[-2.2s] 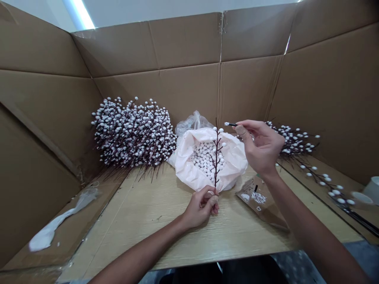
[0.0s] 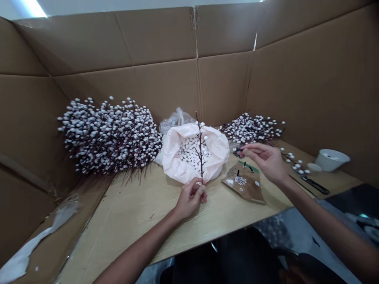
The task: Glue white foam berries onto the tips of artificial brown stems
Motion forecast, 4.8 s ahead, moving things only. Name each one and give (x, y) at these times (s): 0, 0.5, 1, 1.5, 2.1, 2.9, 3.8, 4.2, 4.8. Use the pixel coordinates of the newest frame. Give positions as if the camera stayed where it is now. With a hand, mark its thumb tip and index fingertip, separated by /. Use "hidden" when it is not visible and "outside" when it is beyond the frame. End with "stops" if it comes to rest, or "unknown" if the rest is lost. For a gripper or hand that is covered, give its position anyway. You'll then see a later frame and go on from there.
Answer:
brown stem with white berries: (201, 151) (201, 150) (198, 148) (209, 144) (201, 136) (177, 110) (173, 70) (178, 66) (191, 62)
small black glue applicator stick: (240, 151) (263, 181) (267, 186) (267, 186) (267, 186) hidden hidden hidden hidden
left hand: (207, 187)/(206, 187) (207, 186)/(206, 185) (206, 185)/(204, 183) (223, 189)/(218, 187) (207, 178)/(206, 173) (190, 132)/(188, 132) (187, 119)/(186, 115) (188, 119)/(185, 114) (198, 122)/(193, 115)
right hand: (244, 152)/(242, 150) (265, 180)/(263, 180) (267, 181)/(264, 179) (224, 182)/(217, 175) (206, 170)/(207, 169) (207, 147)/(204, 149) (193, 164)/(192, 164) (194, 131)/(190, 132) (207, 100)/(208, 109)

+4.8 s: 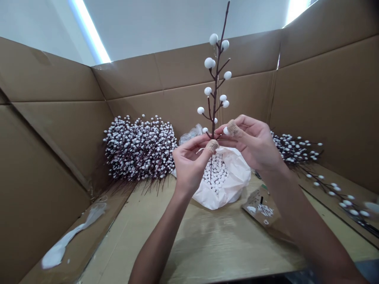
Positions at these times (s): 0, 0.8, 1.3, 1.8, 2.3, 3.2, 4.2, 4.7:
brown stem with white berries: (215, 93) (215, 97) (216, 97) (217, 99) (206, 97) (187, 121) (177, 131) (191, 134)
white foam berry: (226, 131) (220, 134) (219, 134) (217, 135) (214, 132) (191, 127) hidden hidden
left hand: (219, 145)/(214, 137) (218, 144)/(215, 138) (218, 144)/(214, 138) (215, 144)/(214, 139) (215, 141)/(210, 137) (176, 131)/(177, 124) (186, 135)/(180, 131) (201, 143)/(196, 139)
right hand: (229, 127)/(229, 133) (223, 131)/(224, 135) (222, 132)/(224, 136) (220, 134)/(222, 137) (220, 130)/(218, 135) (193, 172)/(198, 172) (200, 174)/(201, 182) (203, 179)/(201, 184)

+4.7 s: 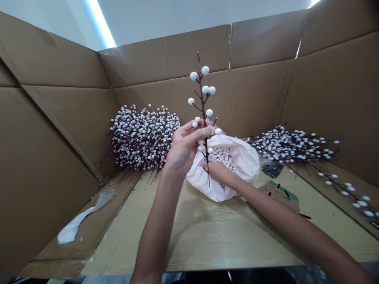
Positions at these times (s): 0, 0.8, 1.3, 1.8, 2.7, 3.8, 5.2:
brown stem with white berries: (204, 121) (206, 124) (213, 121) (218, 124) (213, 125) (211, 127) (200, 128)
white foam berry: hidden hidden (236, 123) (235, 125) (228, 129) (223, 130) (205, 113)
left hand: (215, 131)/(209, 127) (215, 136)/(210, 132) (224, 137)/(218, 132) (231, 141)/(218, 138) (232, 141)/(217, 137) (229, 137)/(214, 136) (197, 129)/(199, 120)
right hand: (208, 171)/(206, 176) (208, 158)/(207, 153) (240, 118)/(235, 124) (239, 119)/(233, 125) (230, 125)/(227, 129) (224, 128)/(223, 127) (208, 174)/(210, 173)

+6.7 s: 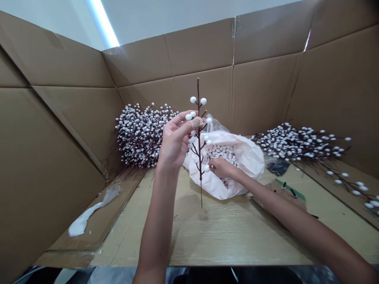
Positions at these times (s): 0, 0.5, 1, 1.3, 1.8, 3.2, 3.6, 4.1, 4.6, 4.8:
brown stem with white berries: (199, 145) (204, 146) (207, 146) (208, 148) (216, 151) (219, 154) (218, 154) (217, 155) (221, 155) (217, 157)
white foam berry: hidden hidden hidden hidden (241, 116) (235, 124) (233, 125) (231, 125) hidden hidden
left hand: (202, 121)/(197, 116) (208, 124)/(204, 117) (212, 125)/(208, 118) (212, 126)/(209, 119) (226, 130)/(217, 124) (233, 133)/(223, 129) (235, 133)/(223, 130) (234, 132)/(223, 129) (226, 137)/(218, 122) (219, 127)/(213, 117)
right hand: (214, 172)/(210, 173) (217, 171)/(212, 170) (216, 153)/(220, 155) (219, 144)/(220, 141) (243, 116)/(239, 114) (237, 120)/(236, 122) (236, 122)/(235, 124) (232, 124)/(232, 125) (230, 124)/(230, 124) (225, 133)/(225, 130)

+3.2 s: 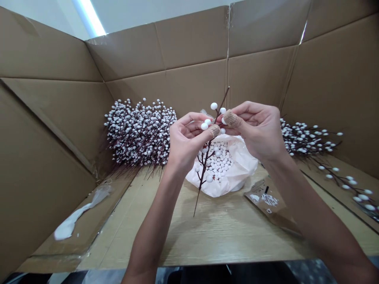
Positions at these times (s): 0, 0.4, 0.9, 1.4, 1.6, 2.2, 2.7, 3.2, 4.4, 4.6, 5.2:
brown stem with white berries: (207, 153) (206, 153) (206, 154) (211, 153) (206, 156) (197, 161) (185, 160) (186, 162) (202, 165) (203, 165) (198, 165)
white foam berry: hidden hidden hidden hidden hidden hidden hidden hidden (231, 114) (230, 116) (223, 121)
left hand: (222, 131)/(211, 126) (224, 130)/(212, 127) (223, 129)/(212, 126) (216, 134)/(207, 119) (207, 123)/(203, 113) (196, 119)/(187, 110) (191, 120)/(182, 106) (196, 123)/(189, 110) (224, 135)/(212, 120) (224, 135)/(212, 121) (224, 134)/(201, 122)
right hand: (226, 116)/(226, 118) (224, 118)/(225, 120) (221, 121)/(222, 121) (219, 121)/(220, 121) (214, 130)/(215, 126) (219, 121)/(212, 130) (206, 168)/(204, 170) (206, 165)/(207, 167) (238, 106)/(230, 115) (234, 108)/(228, 116) (226, 115)/(222, 120)

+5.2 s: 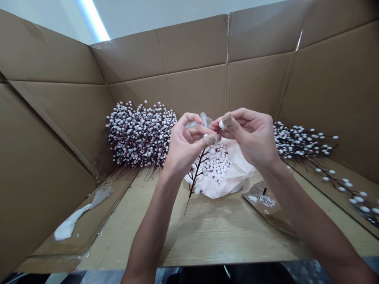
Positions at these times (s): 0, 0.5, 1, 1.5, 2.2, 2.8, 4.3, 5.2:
brown stem with white berries: (198, 166) (195, 167) (189, 171) (187, 174) (180, 161) (151, 154) (127, 133) hidden
white foam berry: (221, 124) (221, 127) (217, 128) (214, 129) (180, 107) (123, 108) hidden hidden
left hand: (223, 137)/(201, 125) (222, 136)/(196, 126) (219, 137)/(191, 127) (216, 137)/(190, 128) (182, 120)/(163, 118) (133, 116)/(124, 121) (65, 131)/(64, 134) (129, 108)/(115, 109)
right hand: (224, 118)/(221, 123) (223, 121)/(217, 126) (218, 124)/(214, 126) (215, 125)/(212, 126) (207, 145)/(203, 146) (172, 201)/(180, 203) (129, 128)/(131, 128) (263, 126)/(268, 130)

